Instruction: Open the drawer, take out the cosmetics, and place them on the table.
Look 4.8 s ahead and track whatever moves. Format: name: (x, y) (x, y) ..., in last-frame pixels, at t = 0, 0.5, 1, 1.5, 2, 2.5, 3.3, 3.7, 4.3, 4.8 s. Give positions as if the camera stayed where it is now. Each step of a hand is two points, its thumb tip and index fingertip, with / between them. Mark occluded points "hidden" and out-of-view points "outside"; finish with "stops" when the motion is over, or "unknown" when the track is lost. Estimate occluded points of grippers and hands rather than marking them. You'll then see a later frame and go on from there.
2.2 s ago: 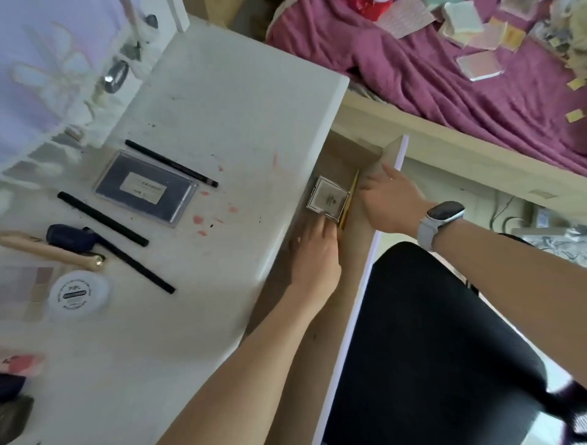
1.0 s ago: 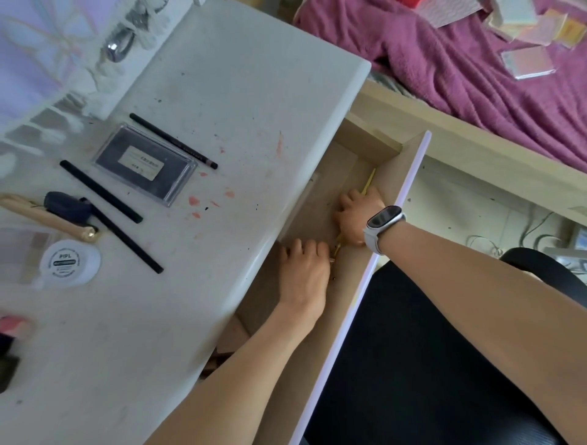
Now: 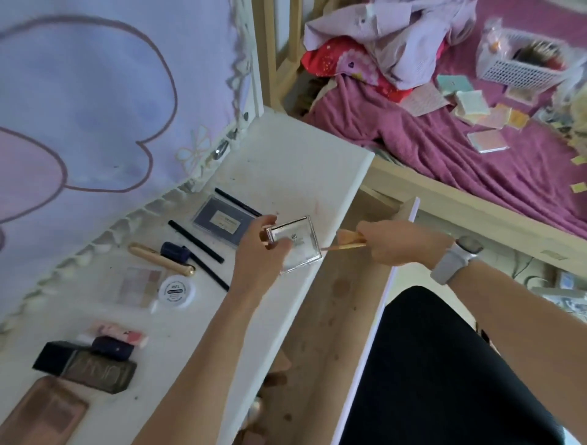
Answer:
silver square compact: (295, 243) (260, 177) (268, 192) (259, 187) (261, 194) stops
pair of yellow makeup brushes: (350, 242) (305, 177) (286, 161) (274, 176) (290, 193) stops
white oval bottle: (251, 413) (251, 413) (251, 413) (251, 413) (251, 413) (251, 413) (258, 422) (273, 419) (275, 426) outside
left hand: (289, 235)/(282, 214) (249, 173)/(239, 170) (255, 191)/(257, 182) (255, 206)/(258, 199) (324, 322)/(326, 307) outside outside outside outside outside
right hand: (371, 242)/(367, 242) (314, 182)/(309, 182) (292, 166)/(287, 163) (291, 181)/(275, 164) (343, 295)/(331, 278) (317, 423)/(313, 419) (261, 427)/(262, 388) (280, 415)/(275, 387) (283, 429)/(272, 401) outside

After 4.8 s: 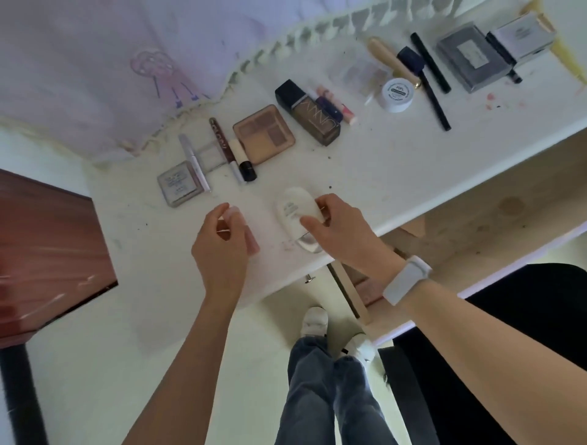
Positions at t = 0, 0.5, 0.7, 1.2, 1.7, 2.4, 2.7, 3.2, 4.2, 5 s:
white oval bottle: (301, 217) (243, 204) stops
dusty pink lip tint: (244, 231) (225, 223) (218, 220) stops
pink square blush compact: (370, 291) (370, 291) (370, 291) (379, 285) (390, 277) (302, 198) (302, 194) (282, 192) stops
slim peach lip gloss: hidden hidden hidden (372, 240) (407, 252) (311, 184) (314, 183) (301, 184) stops
wide peach cosmetic tube: (415, 227) (415, 227) (415, 227) (415, 227) (415, 227) (415, 227) (415, 227) (415, 227) (420, 211) (427, 239)
small white stick with black ends: hidden hidden hidden (461, 256) (461, 256) (461, 256) (461, 256) (470, 260) (481, 264) (505, 234)
left hand: (231, 207)/(228, 200) (217, 207)/(209, 194) (314, 251)/(320, 240) (374, 297)/(368, 287) (389, 271)/(390, 258) (291, 182)/(279, 172) (303, 214)/(301, 206) (388, 271)/(403, 263) (407, 249)/(414, 231) (412, 252)/(407, 235)
right hand: (302, 211)/(310, 201) (280, 208)/(276, 199) (382, 244)/(374, 243) (396, 246)/(395, 237) (432, 257)/(425, 263) (323, 195)/(327, 193) (328, 204)/(321, 185) (420, 251)/(424, 262) (464, 256)/(456, 260) (494, 234)/(483, 227)

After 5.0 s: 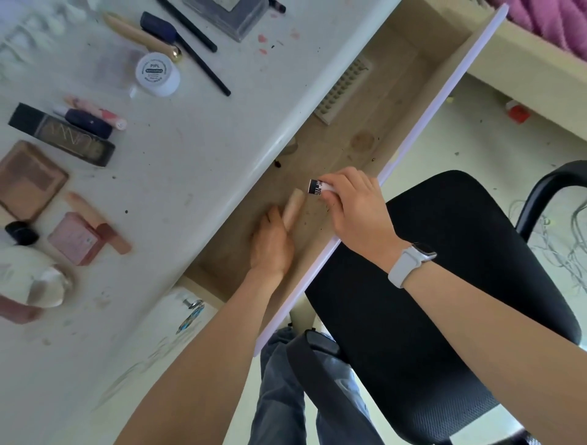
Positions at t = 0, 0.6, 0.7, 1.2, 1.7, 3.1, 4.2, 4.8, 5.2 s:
wide peach cosmetic tube: (292, 211) (147, 198) (141, 200) (153, 211) (131, 204) stops
small white stick with black ends: (322, 187) (211, 178) (179, 186) (143, 181) stops
rounded foundation bottle with black cap: hidden hidden hidden hidden hidden (303, 158) (309, 178) (295, 149) (178, 118)
thin black and gold brush: hidden hidden hidden hidden hidden (300, 134) (327, 160) (316, 102) (242, 121)
left hand: (284, 230)/(276, 213) (162, 210)/(139, 191) (149, 209)/(122, 190) (178, 239)/(128, 206) (207, 242)/(203, 216) (321, 173)/(283, 160) (307, 190)/(294, 176) (314, 172)/(286, 142) (202, 126)/(166, 112)
right hand: (325, 188)/(321, 182) (216, 174)/(207, 153) (179, 183)/(180, 164) (161, 180)/(154, 176) (230, 185)/(217, 184) (353, 167)/(348, 169) (356, 158)/(345, 162) (312, 112)/(301, 116) (228, 96)/(215, 82)

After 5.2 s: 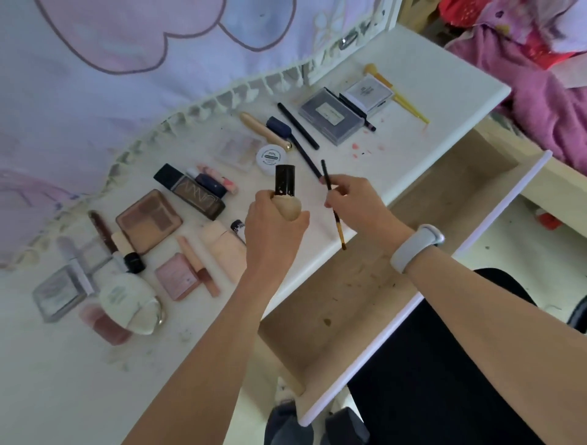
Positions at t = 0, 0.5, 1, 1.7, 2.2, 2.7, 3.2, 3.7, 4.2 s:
rounded foundation bottle with black cap: (286, 196) (270, 189) (265, 200) (255, 200) stops
thin black and gold brush: (334, 206) (294, 188) (294, 208) (282, 209) stops
clear false eyelash tray: (417, 186) (417, 186) (417, 186) (417, 186) (417, 186) (425, 217) (446, 217) (453, 217) (374, 209)
left hand: (308, 207)/(279, 191) (287, 200)/(232, 163) (265, 248)/(266, 212) (374, 263)/(381, 235) (404, 226)/(401, 200) (408, 239)/(392, 201) (423, 226)/(420, 196) (420, 223)/(414, 204) (326, 228)/(324, 211)
right hand: (330, 187)/(319, 174) (297, 193)/(295, 179) (302, 219)/(294, 203) (422, 229)/(411, 212) (464, 228)/(484, 198) (468, 232)/(482, 198) (467, 230)/(482, 198) (460, 242)/(479, 215) (408, 205)/(402, 192)

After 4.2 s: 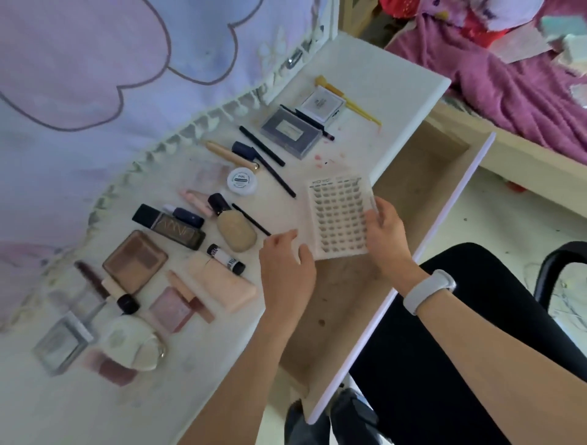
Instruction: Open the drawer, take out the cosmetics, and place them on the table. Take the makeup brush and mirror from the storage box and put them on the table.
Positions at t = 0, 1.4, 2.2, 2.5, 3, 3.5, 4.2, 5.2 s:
wooden drawer with lilac front: (381, 252) (378, 249) (378, 246) (369, 241) (347, 223) (353, 232) hidden hidden
clear false eyelash tray: (341, 217) (309, 195) (309, 195) (309, 195) (309, 195) (309, 195) hidden hidden
black office chair: (459, 358) (459, 358) (459, 358) (459, 358) (459, 358) (459, 358) outside hidden
left hand: (300, 241)/(297, 225) (300, 307)/(290, 271) (301, 290)/(291, 269) (300, 290)/(291, 269) (292, 294)/(291, 267) (304, 345)/(305, 312) outside unknown
right hand: (371, 207)/(365, 195) (400, 270)/(401, 253) (395, 282)/(400, 254) (381, 278)/(382, 250) (351, 254)/(351, 224) (372, 338)/(366, 318) unknown

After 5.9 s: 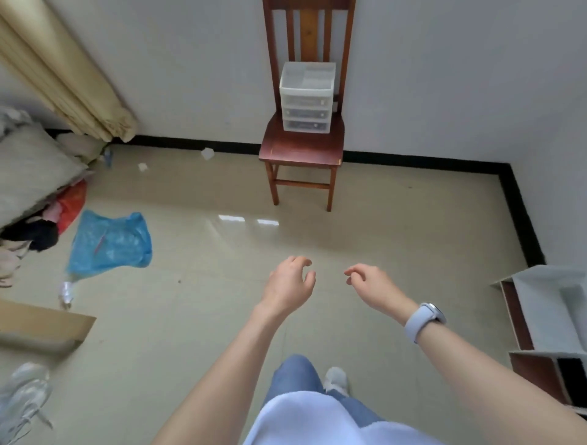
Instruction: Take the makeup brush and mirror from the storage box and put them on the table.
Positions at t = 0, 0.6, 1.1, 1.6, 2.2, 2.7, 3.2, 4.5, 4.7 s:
clear plastic organizer drawer: (305, 126) (305, 126) (305, 126) (311, 122) (307, 125) (306, 123) (306, 119) (302, 106) (302, 111)
yellow makeup brush and small black-capped tube: hidden hidden hidden hidden (317, 105) (315, 110) (310, 111) (316, 107) (332, 106)
pink rounded compact mirror: hidden hidden hidden hidden (299, 97) (299, 97) (299, 97) (308, 99) (319, 98)
left hand: (309, 269)/(307, 260) (284, 106)/(285, 106) (287, 89)/(286, 81) (282, 97)/(286, 89) (283, 113)/(286, 115) (283, 116)/(287, 115) (285, 116)/(288, 116) (284, 113)/(286, 112) (293, 114)/(298, 112)
right hand: (354, 273)/(344, 272) (321, 108)/(313, 112) (309, 95)/(308, 98) (302, 107)/(302, 101) (304, 118)/(299, 121) (316, 111)/(321, 109) (312, 109)/(314, 110) (311, 104)/(317, 102) (325, 106)/(325, 105)

